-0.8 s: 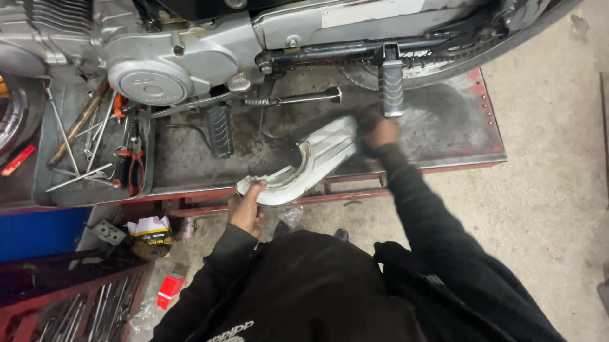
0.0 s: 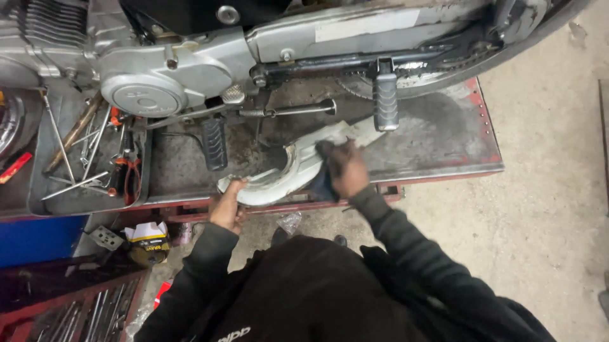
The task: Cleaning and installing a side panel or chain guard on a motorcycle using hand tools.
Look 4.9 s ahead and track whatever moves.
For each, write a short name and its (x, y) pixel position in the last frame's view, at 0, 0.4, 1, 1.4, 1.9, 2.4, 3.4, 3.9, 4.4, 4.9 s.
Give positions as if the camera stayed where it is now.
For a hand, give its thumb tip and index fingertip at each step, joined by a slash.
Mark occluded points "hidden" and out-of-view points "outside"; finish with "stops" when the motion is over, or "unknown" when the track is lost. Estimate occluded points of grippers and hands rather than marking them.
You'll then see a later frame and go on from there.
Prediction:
silver chain guard: (303, 165) (302, 162) (299, 164) (300, 166) (296, 171) (295, 163) (323, 156) (322, 158) (308, 172) (300, 177)
dark teal cleaning rag: (325, 169) (363, 137) (392, 128) (387, 133) (309, 163) (298, 172) (272, 186) (339, 177) (336, 165) (339, 157)
left hand: (250, 178)/(246, 191) (245, 177)/(240, 188) (240, 178)/(233, 191) (241, 182)/(233, 192) (242, 184)/(235, 194) (238, 174)/(230, 187) (236, 162)/(272, 159) (271, 166)/(278, 166) (241, 190)/(249, 182) (226, 195)/(235, 192)
right hand: (338, 162)/(334, 148) (366, 144)/(367, 136) (367, 147)/(375, 138) (376, 141)/(378, 136) (313, 170)/(315, 163) (308, 191)/(301, 168) (271, 190)/(268, 177) (339, 167)/(338, 158) (341, 165)/(343, 153) (351, 157)/(347, 146)

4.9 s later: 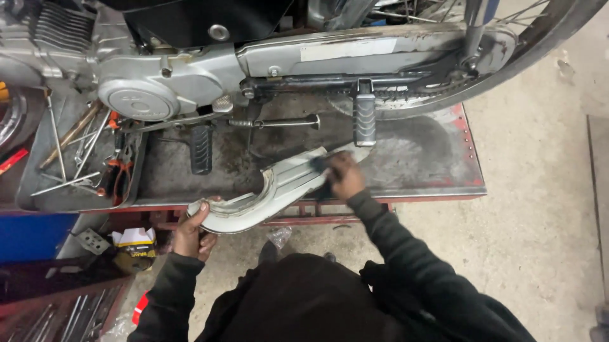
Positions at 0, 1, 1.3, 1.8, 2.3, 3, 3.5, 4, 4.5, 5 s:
silver chain guard: (284, 190) (334, 191) (372, 185) (399, 182) (386, 160) (351, 155) stops
dark teal cleaning rag: (324, 173) (393, 139) stops
motorcycle side kickstand: (281, 123) (281, 123) (281, 123) (281, 123) (273, 129) (220, 167) (211, 180) stops
steel T-handle socket wrench: (57, 143) (57, 143) (57, 143) (57, 143) (57, 143) (57, 143) (57, 143) (57, 143) (53, 141) (90, 184)
left hand: (207, 202)/(217, 201) (278, 218)/(289, 160) (234, 190)/(247, 168) (266, 210)/(260, 218) (312, 144)/(305, 133) (231, 211)/(228, 205) (130, 246)/(113, 214) (126, 208)/(112, 197) (77, 171)/(73, 170) (97, 198)/(108, 200)
right hand: (335, 174)/(332, 163) (330, 204)/(353, 180) (377, 200)/(388, 201) (424, 195)/(442, 205) (394, 181)/(405, 177) (341, 194)/(337, 204) (133, 182)/(112, 186) (95, 169)/(75, 179) (113, 184)/(109, 194) (98, 203)/(112, 200)

